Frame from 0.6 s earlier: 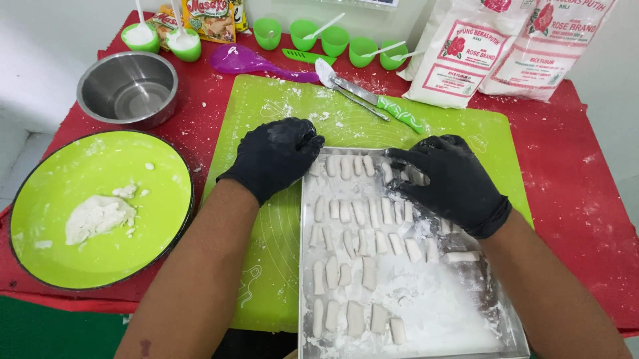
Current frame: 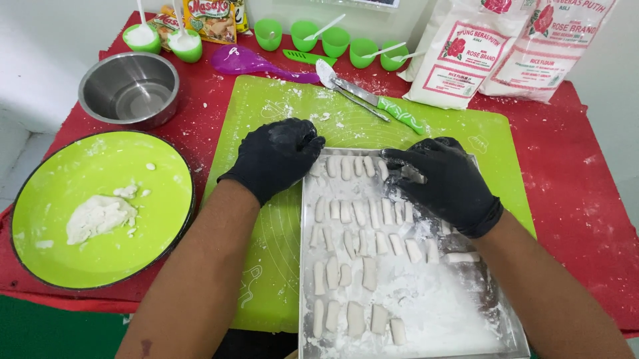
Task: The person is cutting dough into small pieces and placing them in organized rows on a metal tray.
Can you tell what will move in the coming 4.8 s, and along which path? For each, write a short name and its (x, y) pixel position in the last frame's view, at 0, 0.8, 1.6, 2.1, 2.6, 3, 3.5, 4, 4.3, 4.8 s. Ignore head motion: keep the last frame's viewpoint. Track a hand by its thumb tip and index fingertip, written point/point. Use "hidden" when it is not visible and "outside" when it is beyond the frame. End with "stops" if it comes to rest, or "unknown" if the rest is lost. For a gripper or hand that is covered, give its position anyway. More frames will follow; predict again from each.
small white dough piece: (404, 179) (404, 179) (404, 179) (394, 171) (391, 167) stops
small white dough piece: hidden (417, 179) (417, 179) (417, 179) (417, 179) (417, 179) (417, 182) (416, 180) (412, 177) (402, 168)
right hand: (395, 179)/(386, 151) (414, 192)/(401, 158) (412, 187)/(399, 159) (406, 179)/(394, 154) (410, 172)/(401, 145) (425, 192)/(413, 159) (427, 190)/(413, 160) (424, 190)/(413, 160) (421, 185)/(407, 159) (412, 178)/(403, 149)

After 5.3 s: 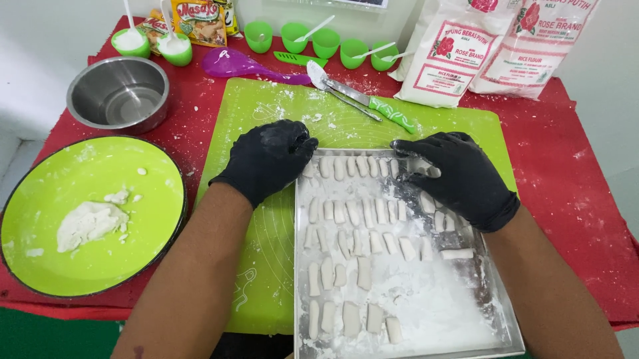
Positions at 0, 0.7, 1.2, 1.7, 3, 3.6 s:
small white dough piece: hidden (420, 175) (417, 173) (405, 168) stops
right hand: (405, 176)/(398, 143) (428, 186)/(419, 154) (422, 181)/(410, 155) (416, 176)/(404, 150) (452, 162)/(446, 143) (441, 182)/(429, 153)

